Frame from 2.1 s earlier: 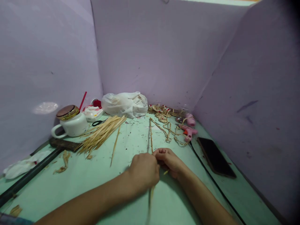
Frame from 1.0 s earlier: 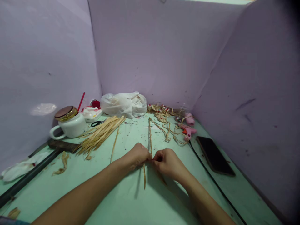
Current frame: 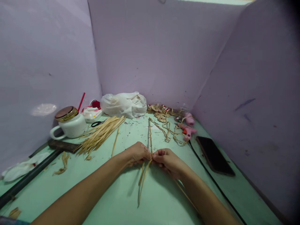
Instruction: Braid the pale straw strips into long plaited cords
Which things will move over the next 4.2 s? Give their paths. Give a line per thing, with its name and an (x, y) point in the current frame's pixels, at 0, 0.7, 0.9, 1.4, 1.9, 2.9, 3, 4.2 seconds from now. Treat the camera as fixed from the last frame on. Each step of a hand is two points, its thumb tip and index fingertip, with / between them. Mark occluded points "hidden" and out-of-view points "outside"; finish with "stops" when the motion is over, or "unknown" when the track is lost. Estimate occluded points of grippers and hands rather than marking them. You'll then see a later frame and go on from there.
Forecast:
pale straw strip: (114, 144) (114, 144) (113, 148) (116, 170) (119, 159) (139, 187) (144, 188) (128, 188)
left hand: (150, 159)/(149, 159) (116, 131)/(117, 131) (115, 134)/(113, 134) (128, 150)/(126, 150) (136, 155)/(137, 156) (150, 155)/(145, 158) (149, 151)/(143, 153) (147, 160)/(145, 160)

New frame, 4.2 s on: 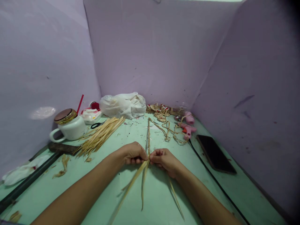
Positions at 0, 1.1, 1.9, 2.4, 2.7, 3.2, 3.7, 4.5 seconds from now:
pale straw strip: (127, 189) (171, 184) (172, 193) (170, 193) hidden hidden hidden hidden
right hand: (150, 159)/(151, 160) (149, 158)/(153, 162) (151, 160)/(153, 159) (153, 161)/(153, 164) (154, 165)/(153, 169) (153, 155)/(153, 160) (146, 159)/(149, 164) (147, 160)/(148, 162)

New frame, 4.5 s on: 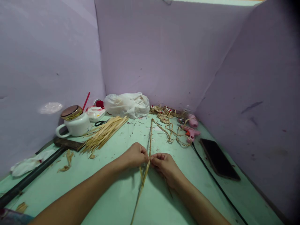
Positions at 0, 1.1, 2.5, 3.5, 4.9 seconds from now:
pale straw strip: hidden (109, 131) (120, 162) (123, 168) (151, 179)
left hand: (147, 161)/(148, 163) (113, 134)/(113, 134) (133, 160)/(135, 161) (141, 162)/(142, 163) (147, 163)/(144, 166)

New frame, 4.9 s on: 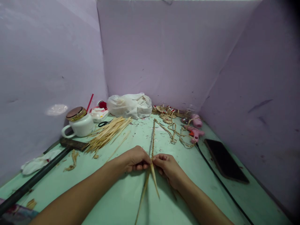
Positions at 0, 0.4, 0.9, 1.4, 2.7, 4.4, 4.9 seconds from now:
pale straw strip: (154, 179) (162, 194) (172, 197) (172, 197) (173, 198) (171, 198) (169, 195)
left hand: (150, 163)/(147, 166) (154, 164)/(149, 161) (155, 165)/(150, 162) (152, 161)/(152, 163) (152, 163)/(151, 164) (153, 167)/(153, 167) (153, 168)/(154, 167)
right hand: (152, 160)/(153, 163) (153, 161)/(153, 163) (154, 161)/(156, 163) (153, 160)/(155, 165) (156, 162)/(157, 166) (164, 188)/(172, 190) unknown

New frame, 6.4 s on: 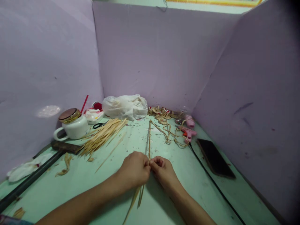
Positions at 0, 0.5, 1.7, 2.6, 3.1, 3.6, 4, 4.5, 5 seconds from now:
left hand: (147, 168)/(146, 173) (155, 182)/(154, 182) (149, 169)/(146, 168) (149, 170)/(147, 171) (148, 169)/(147, 173) (145, 172)/(143, 176) unknown
right hand: (150, 163)/(151, 166) (148, 162)/(151, 165) (151, 174)/(150, 180) (149, 166)/(151, 172) (152, 168)/(152, 172) (149, 167)/(153, 171) (148, 166)/(152, 168) (149, 164)/(153, 169) (154, 169)/(153, 172)

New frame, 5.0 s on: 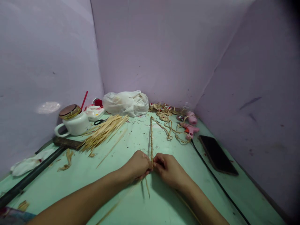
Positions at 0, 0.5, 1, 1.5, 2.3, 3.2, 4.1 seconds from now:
left hand: (152, 168)/(151, 170) (149, 169)/(146, 170) (149, 171)/(149, 173) (152, 169)/(148, 170) (155, 183)/(152, 183) (148, 171)/(149, 173) (153, 170)/(148, 171)
right hand: (155, 165)/(154, 167) (155, 168)/(157, 173) (152, 183)/(154, 191) (151, 166)/(154, 166) (150, 169)/(154, 165) (154, 172)/(154, 176) (158, 157)/(160, 162)

